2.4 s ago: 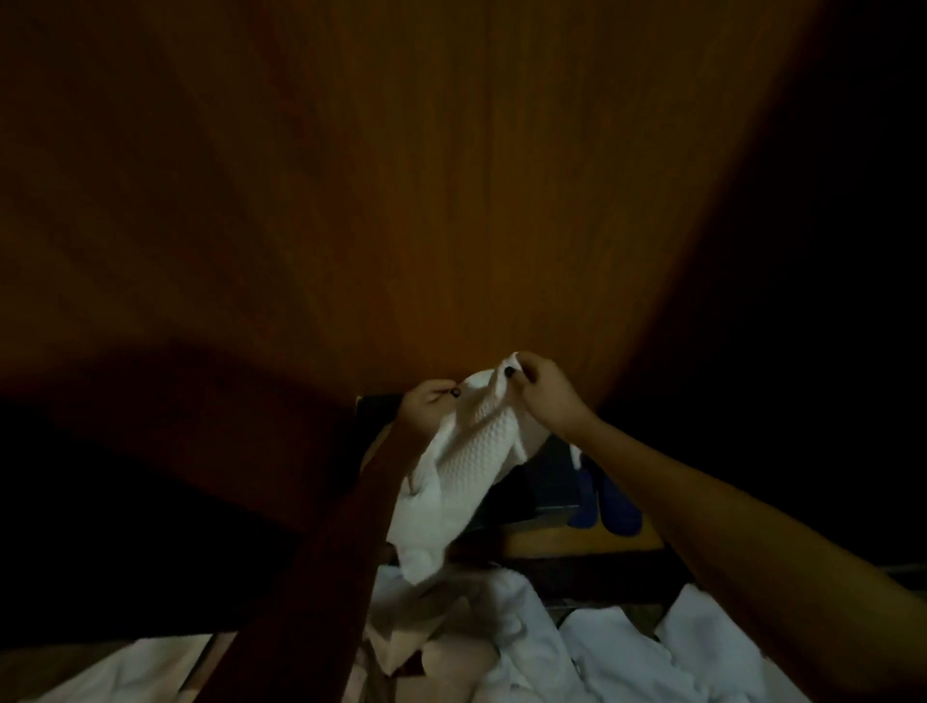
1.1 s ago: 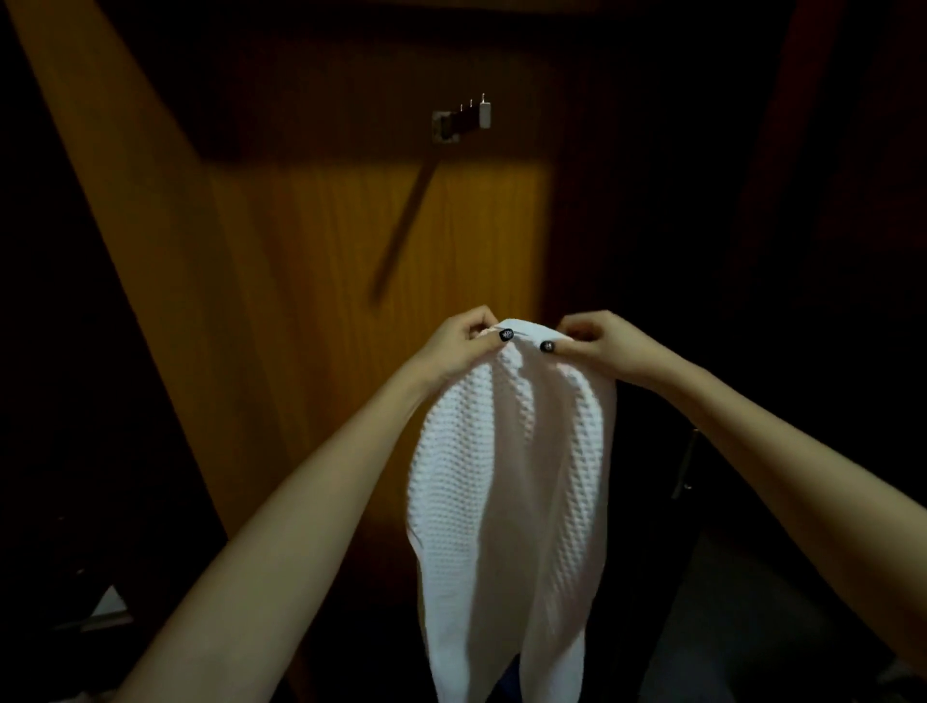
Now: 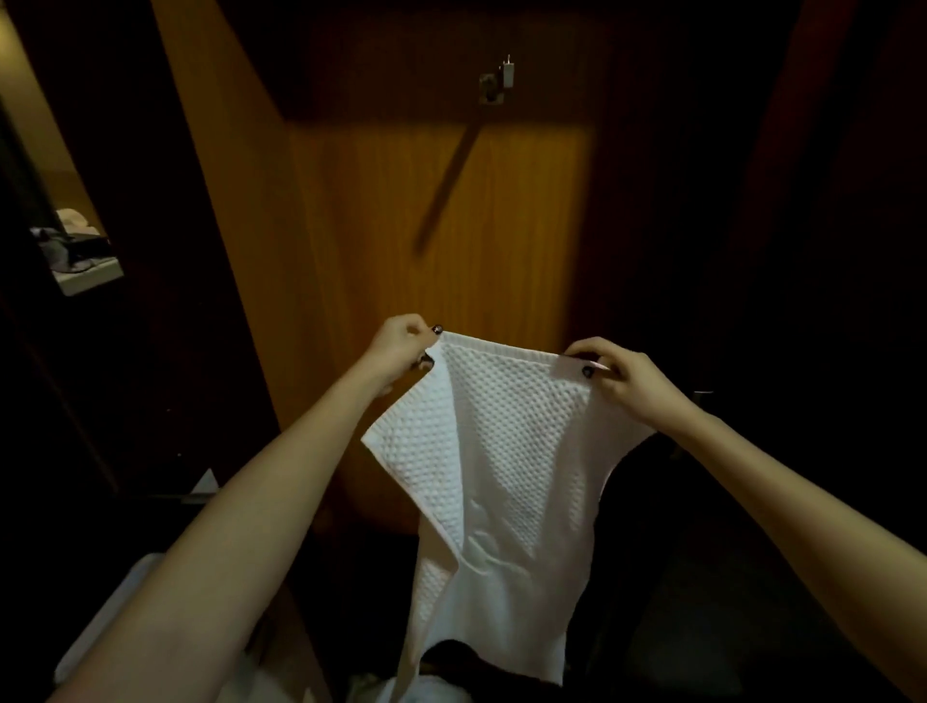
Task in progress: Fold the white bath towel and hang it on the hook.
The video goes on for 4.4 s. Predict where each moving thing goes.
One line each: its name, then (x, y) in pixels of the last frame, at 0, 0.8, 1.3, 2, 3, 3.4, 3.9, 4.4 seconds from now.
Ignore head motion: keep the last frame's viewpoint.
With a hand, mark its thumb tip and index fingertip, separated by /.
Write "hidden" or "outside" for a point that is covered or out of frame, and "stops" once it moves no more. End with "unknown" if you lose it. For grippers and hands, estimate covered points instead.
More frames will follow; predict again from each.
white textured towel: (504, 500) (519, 491) (540, 507) (551, 487) (470, 477) (513, 471) (547, 468) (540, 481)
left hand: (436, 332)/(428, 346) (482, 343)/(482, 338) (516, 366)/(522, 353) (527, 326)/(496, 338) (399, 280)/(391, 293) (397, 308)/(393, 293) (500, 341)/(494, 338) (522, 323)/(513, 331)
right hand: (591, 373)/(565, 357) (519, 359)/(526, 376) (558, 354)/(568, 373) (595, 354)/(585, 356) (566, 321)/(578, 333) (574, 286)/(570, 278) (563, 297)/(560, 301) (597, 321)/(603, 326)

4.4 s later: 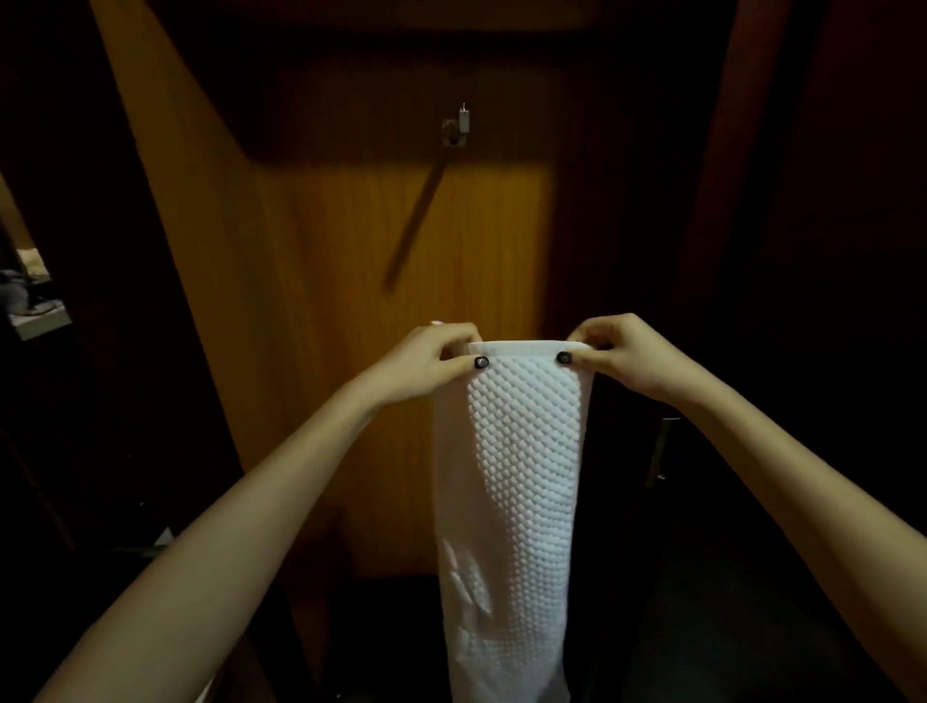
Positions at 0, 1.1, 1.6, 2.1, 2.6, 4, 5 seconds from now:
white textured towel: (507, 522) (488, 503) (517, 477) (497, 471) (489, 471) (453, 453) (473, 451)
left hand: (483, 359)/(475, 367) (461, 334)/(420, 256) (506, 315)/(511, 268) (480, 285)/(481, 231) (465, 287)/(461, 237) (417, 261)/(414, 214) (447, 370)/(385, 310)
right hand: (557, 355)/(563, 360) (497, 300)/(507, 294) (573, 259)/(578, 245) (533, 379)/(550, 379) (508, 434)/(528, 452) (468, 413)/(461, 401) (490, 354)/(503, 372)

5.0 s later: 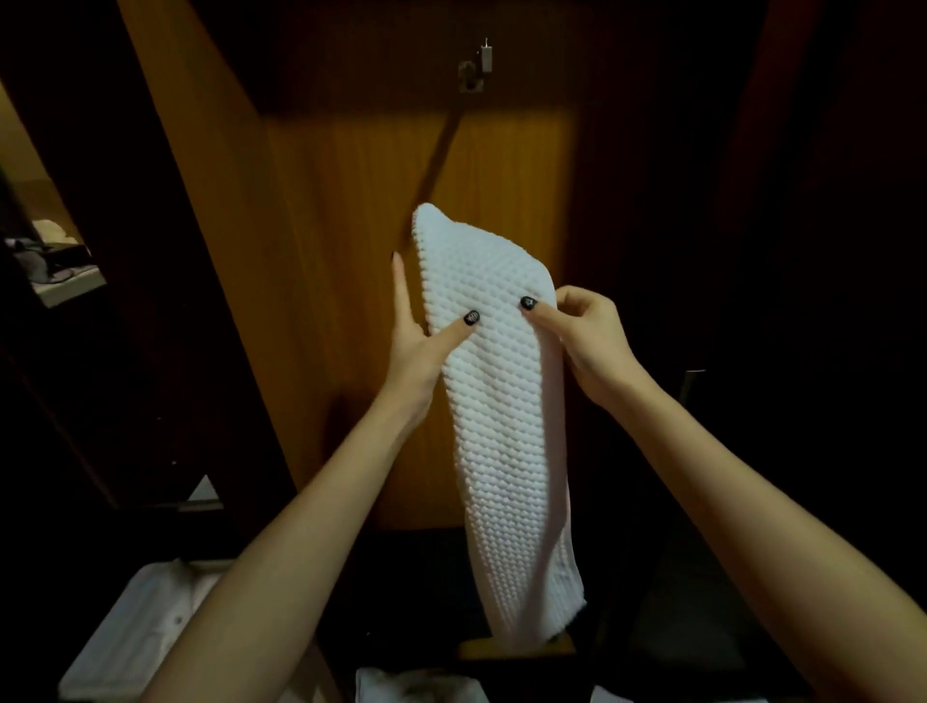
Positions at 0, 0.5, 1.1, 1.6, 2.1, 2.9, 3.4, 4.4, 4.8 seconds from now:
white textured towel: (504, 399) (498, 402) (513, 414) (500, 399) (481, 397) (489, 376) (524, 390) (493, 386) (494, 361)
left hand: (478, 318)/(412, 261) (471, 299)/(450, 271) (487, 298)/(485, 283) (472, 314)/(481, 300) (450, 271)/(461, 261) (451, 285)/(465, 279) (459, 262)/(468, 269) (416, 228)/(439, 235) (413, 258)/(425, 265)
right hand: (521, 302)/(534, 319) (521, 296)/(519, 301) (513, 277)/(483, 298) (506, 300)/(502, 295) (513, 347)/(493, 355) (529, 376)/(540, 343) (581, 389)/(596, 409) (546, 387)/(525, 407) (554, 398)/(556, 414)

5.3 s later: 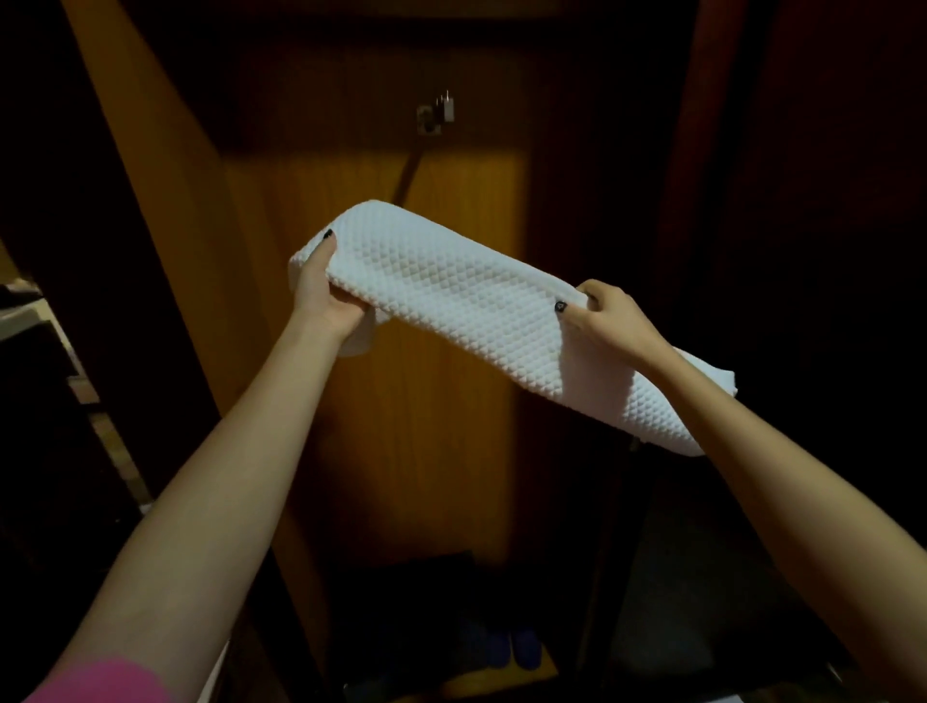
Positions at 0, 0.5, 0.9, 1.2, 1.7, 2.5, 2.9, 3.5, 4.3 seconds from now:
white textured towel: (485, 304) (435, 96) (428, 52) (423, 74) (430, 90) (450, 151) (451, 153) (460, 187) (453, 272)
left hand: (349, 236)/(365, 241) (308, 83)/(316, 97) (324, 58)/(329, 71) (345, 80)/(344, 96) (370, 111)/(360, 139) (412, 157)/(402, 99) (391, 169)/(391, 120) (426, 222)/(413, 200) (439, 459)/(444, 420)
right hand: (559, 305)/(565, 310) (536, 108)/(550, 131) (502, 62)/(506, 71) (495, 82)/(496, 98) (485, 124)/(483, 128) (463, 157)/(467, 156) (471, 119)/(466, 107) (461, 211)/(468, 175) (488, 477)/(486, 434)

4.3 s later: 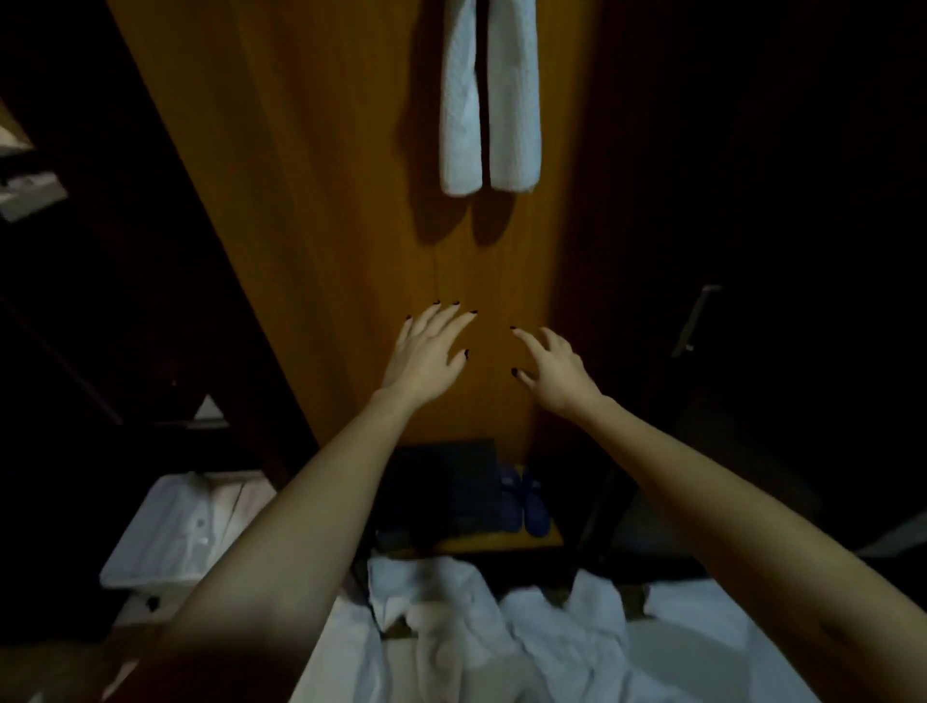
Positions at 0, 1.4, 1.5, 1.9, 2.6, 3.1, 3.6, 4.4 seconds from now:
white towel with blue tag: (442, 616) (442, 616) (442, 624) (440, 624) (445, 576) (468, 462) (509, 427) (595, 509)
left hand: (464, 347)/(472, 307) (440, 624)/(445, 602) (442, 621)/(444, 599) (442, 613)/(436, 604) (411, 548)/(410, 542) (389, 402)/(371, 410) (417, 378)/(421, 353) (603, 330)/(603, 316)
right hand: (515, 369)/(517, 325) (456, 653)/(464, 657) (456, 647)/(472, 647) (450, 645)/(457, 647) (503, 558)/(508, 558) (551, 377)/(555, 381) (521, 242)/(517, 257) (634, 293)/(631, 285)

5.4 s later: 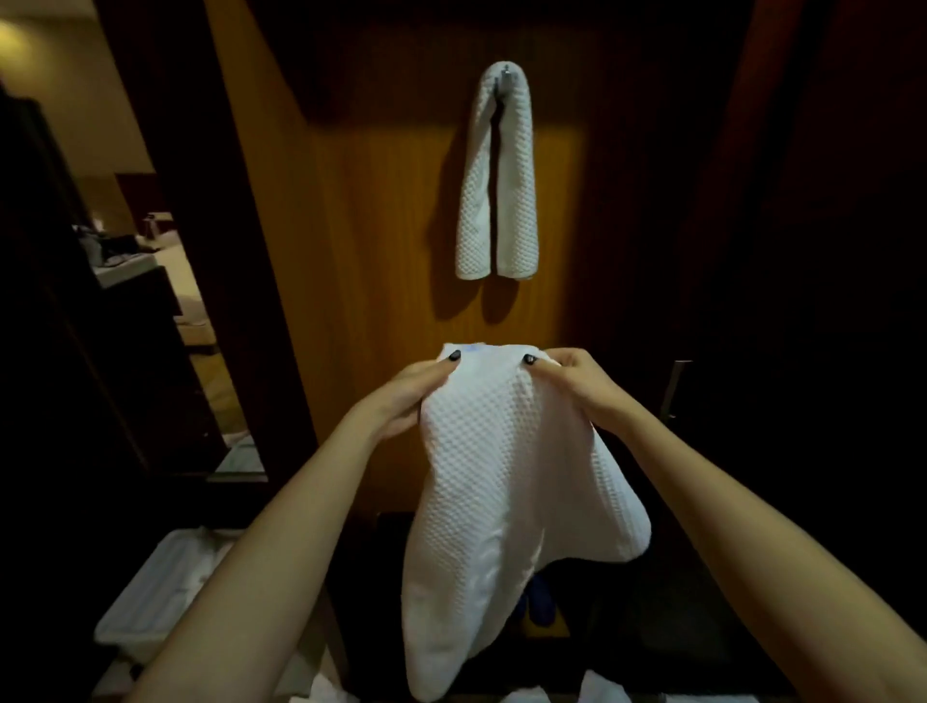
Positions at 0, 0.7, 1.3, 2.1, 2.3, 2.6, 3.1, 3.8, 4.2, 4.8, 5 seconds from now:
white towel with blue tag: (504, 486) (487, 511) (452, 469) (509, 513) (538, 514) (551, 504) (554, 510) (477, 514) (483, 501) (543, 524) (543, 523)
left hand: (462, 359)/(476, 365) (478, 333)/(483, 340) (409, 326)/(411, 334) (459, 377)/(476, 376) (516, 368)/(509, 380) (561, 371)/(548, 368) (508, 382)/(507, 379) (450, 362)/(443, 363) (402, 360)/(379, 369) (456, 379)/(449, 374) (469, 365)/(468, 376)
right hand: (523, 356)/(536, 384) (510, 403)/(519, 406) (536, 446)/(555, 456) (553, 355)/(537, 341) (560, 350)/(551, 353) (563, 352)/(567, 359) (587, 349)/(597, 369) (584, 420)/(598, 421) (555, 357)/(574, 373) (608, 359)/(608, 344) (625, 348)/(628, 349)

